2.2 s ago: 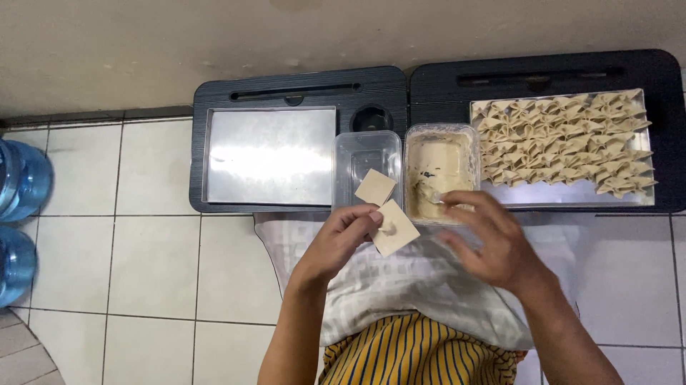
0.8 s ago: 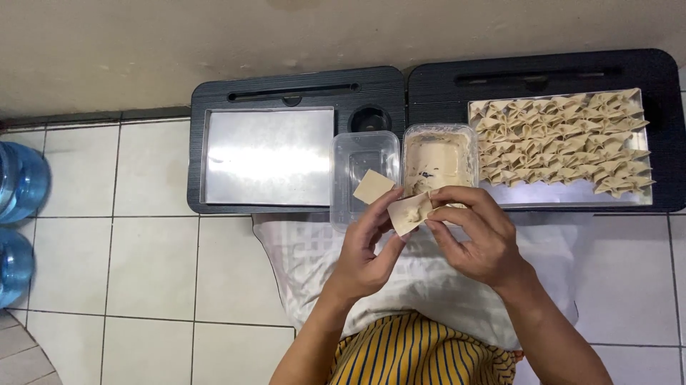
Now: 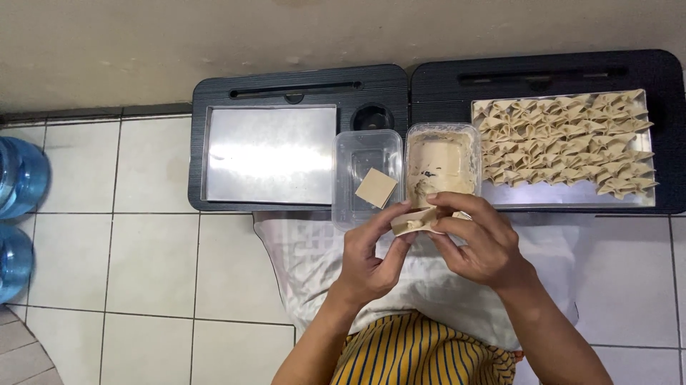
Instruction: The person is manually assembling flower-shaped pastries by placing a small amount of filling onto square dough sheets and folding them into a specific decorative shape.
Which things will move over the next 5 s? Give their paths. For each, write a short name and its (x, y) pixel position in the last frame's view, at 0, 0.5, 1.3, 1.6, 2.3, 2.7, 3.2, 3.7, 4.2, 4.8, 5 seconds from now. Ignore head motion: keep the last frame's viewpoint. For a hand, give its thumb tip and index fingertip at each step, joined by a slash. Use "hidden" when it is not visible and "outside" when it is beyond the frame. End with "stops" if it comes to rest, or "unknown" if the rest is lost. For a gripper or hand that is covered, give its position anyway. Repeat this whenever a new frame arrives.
filled dough wrapper: (415, 222) (412, 226) (414, 225) (414, 225) (417, 227) (417, 226) (416, 231) (416, 234) (414, 236) (411, 234) (413, 231)
left hand: (413, 231)/(411, 201) (411, 234)/(398, 202) (411, 232)/(399, 205) (413, 232)/(400, 204) (415, 238)/(405, 205) (400, 231)/(405, 207) (406, 235)/(406, 208) (413, 234)/(416, 219) (412, 234)/(416, 226) (407, 234)/(403, 237) (414, 244)/(411, 232)
right hand: (428, 220)/(431, 223) (423, 226)/(430, 228) (422, 220)/(429, 220) (419, 220)/(428, 208) (420, 224)/(429, 206) (427, 225)/(435, 201) (424, 230)/(433, 203) (424, 232)/(428, 207) (423, 237)/(423, 210) (418, 234)/(420, 210) (420, 230)/(423, 206)

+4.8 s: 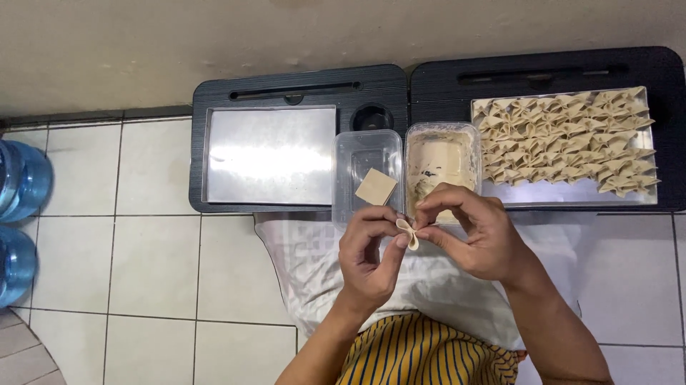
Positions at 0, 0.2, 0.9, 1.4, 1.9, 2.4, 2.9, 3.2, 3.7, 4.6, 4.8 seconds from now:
filled dough wrapper: (409, 233) (412, 230) (410, 225) (408, 225) (413, 224) (409, 211) (406, 210) stops
left hand: (406, 233)/(402, 236) (413, 243)/(410, 231) (420, 244)/(411, 226) (415, 238)/(409, 223) (416, 243)/(413, 222) (405, 224)/(403, 219) (397, 218)/(395, 217) stops
right hand: (417, 233)/(419, 209) (419, 229)/(421, 205) (418, 232)/(423, 207) (416, 231)/(427, 209) (421, 231)/(431, 204) (413, 218)/(423, 186) (418, 220)/(431, 204) (416, 218)/(419, 217) (413, 218)/(416, 216) (422, 214)/(421, 219) (422, 212)/(419, 217)

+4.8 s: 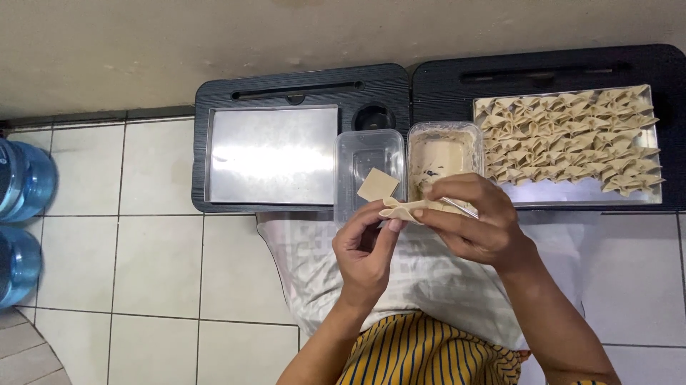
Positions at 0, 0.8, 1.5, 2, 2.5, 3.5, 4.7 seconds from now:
filled dough wrapper: (402, 211) (400, 213) (402, 218) (410, 225) (411, 232) (408, 233) (401, 230)
left hand: (399, 219)/(397, 214) (398, 224)/(399, 222) (401, 228)/(401, 226) (404, 233)/(401, 228) (406, 234)/(404, 230) (394, 245)/(397, 232) (397, 236)/(395, 226)
right hand: (423, 212)/(420, 217) (415, 220)/(413, 220) (427, 221)/(420, 229) (421, 224)/(427, 220) (417, 238)/(423, 230) (417, 237)/(422, 234) (412, 240)/(414, 235)

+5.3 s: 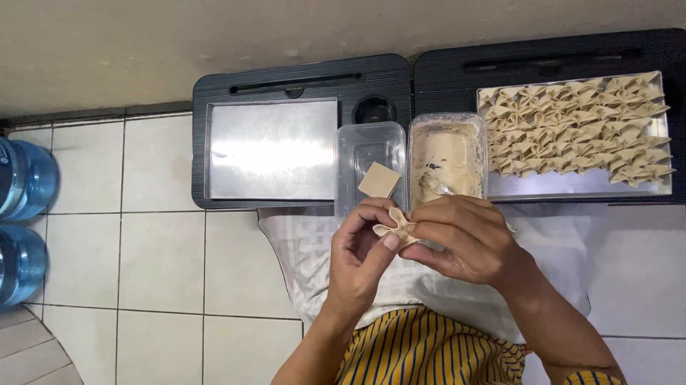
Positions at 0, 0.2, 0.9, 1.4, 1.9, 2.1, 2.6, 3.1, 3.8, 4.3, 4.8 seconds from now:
filled dough wrapper: (399, 230) (398, 230) (402, 232) (406, 238) (404, 241) (405, 242) (406, 238) (406, 240) (408, 244) stops
left hand: (399, 236)/(394, 229) (396, 234)/(392, 227) (397, 239)/(394, 229) (401, 248)/(402, 235) (402, 250)/(400, 240) (400, 255)/(398, 241) (398, 249)/(396, 238) (396, 248)/(396, 238) (403, 253)/(396, 239) stops
right hand: (403, 246)/(413, 235) (401, 245)/(409, 232) (401, 244)/(412, 237) (415, 254)/(421, 239) (408, 254)/(420, 242) (409, 253)/(424, 235) (413, 247)/(427, 231) (418, 247)/(437, 206) (421, 247)/(435, 199) (421, 251)/(436, 201) (419, 252)/(432, 207)

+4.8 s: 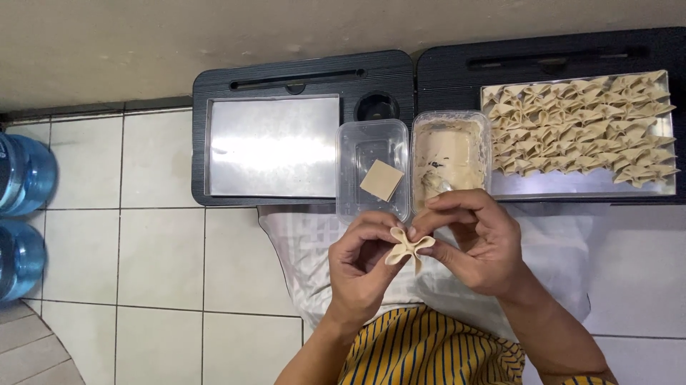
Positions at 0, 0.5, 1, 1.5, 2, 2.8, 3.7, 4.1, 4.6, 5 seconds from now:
filled dough wrapper: (409, 248) (412, 236) (410, 235) (416, 236) (416, 236) (417, 246) (415, 248) stops
left hand: (405, 256)/(399, 241) (410, 258)/(406, 228) (415, 259)/(405, 227) (413, 254)/(410, 232) (415, 252)/(408, 234) (412, 256)/(406, 243) (411, 260)/(405, 242) (413, 259)/(409, 242) (408, 262)/(406, 246) (408, 261)/(404, 249)
right hand: (422, 250)/(435, 205) (429, 242)/(445, 203) (423, 243)/(445, 212) (427, 239)/(448, 210) (426, 241)/(448, 212) (428, 246)/(454, 217) (426, 252)/(450, 225) (427, 249)/(454, 212) (426, 251)/(444, 215) (426, 254)/(438, 231)

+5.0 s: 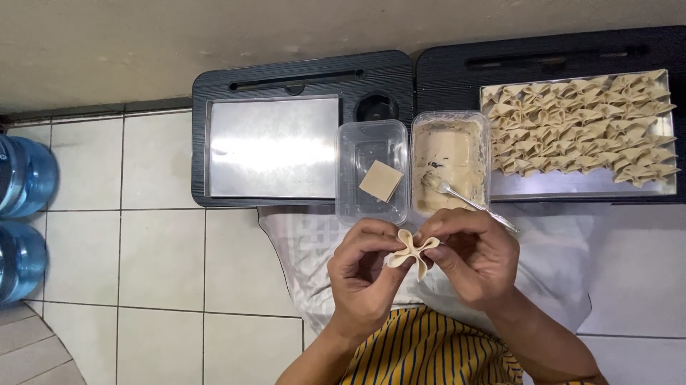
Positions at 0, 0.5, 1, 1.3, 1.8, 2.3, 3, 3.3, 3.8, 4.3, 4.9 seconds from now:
filled dough wrapper: (413, 251) (410, 249) (405, 247) (409, 252) (414, 257) (413, 256) (422, 249) (424, 240) (461, 234) (602, 179) (633, 177)
left hand: (408, 262)/(404, 250) (404, 259)/(400, 248) (400, 258)/(397, 246) (403, 260)/(402, 248) (406, 266)/(404, 253) (407, 264)/(403, 252) (409, 252)/(411, 243) (414, 243)/(417, 234) (455, 240)/(456, 220) (442, 233)/(453, 229) (438, 235)/(445, 233)
right hand: (426, 255)/(438, 232) (428, 251)/(435, 239) (413, 262)/(420, 248) (421, 262)/(434, 240) (423, 254)/(440, 228) (420, 261)/(440, 230) (431, 243)/(439, 206) (445, 250)/(440, 219) (473, 232)/(472, 220) (622, 182)/(626, 174) (646, 181)/(649, 173)

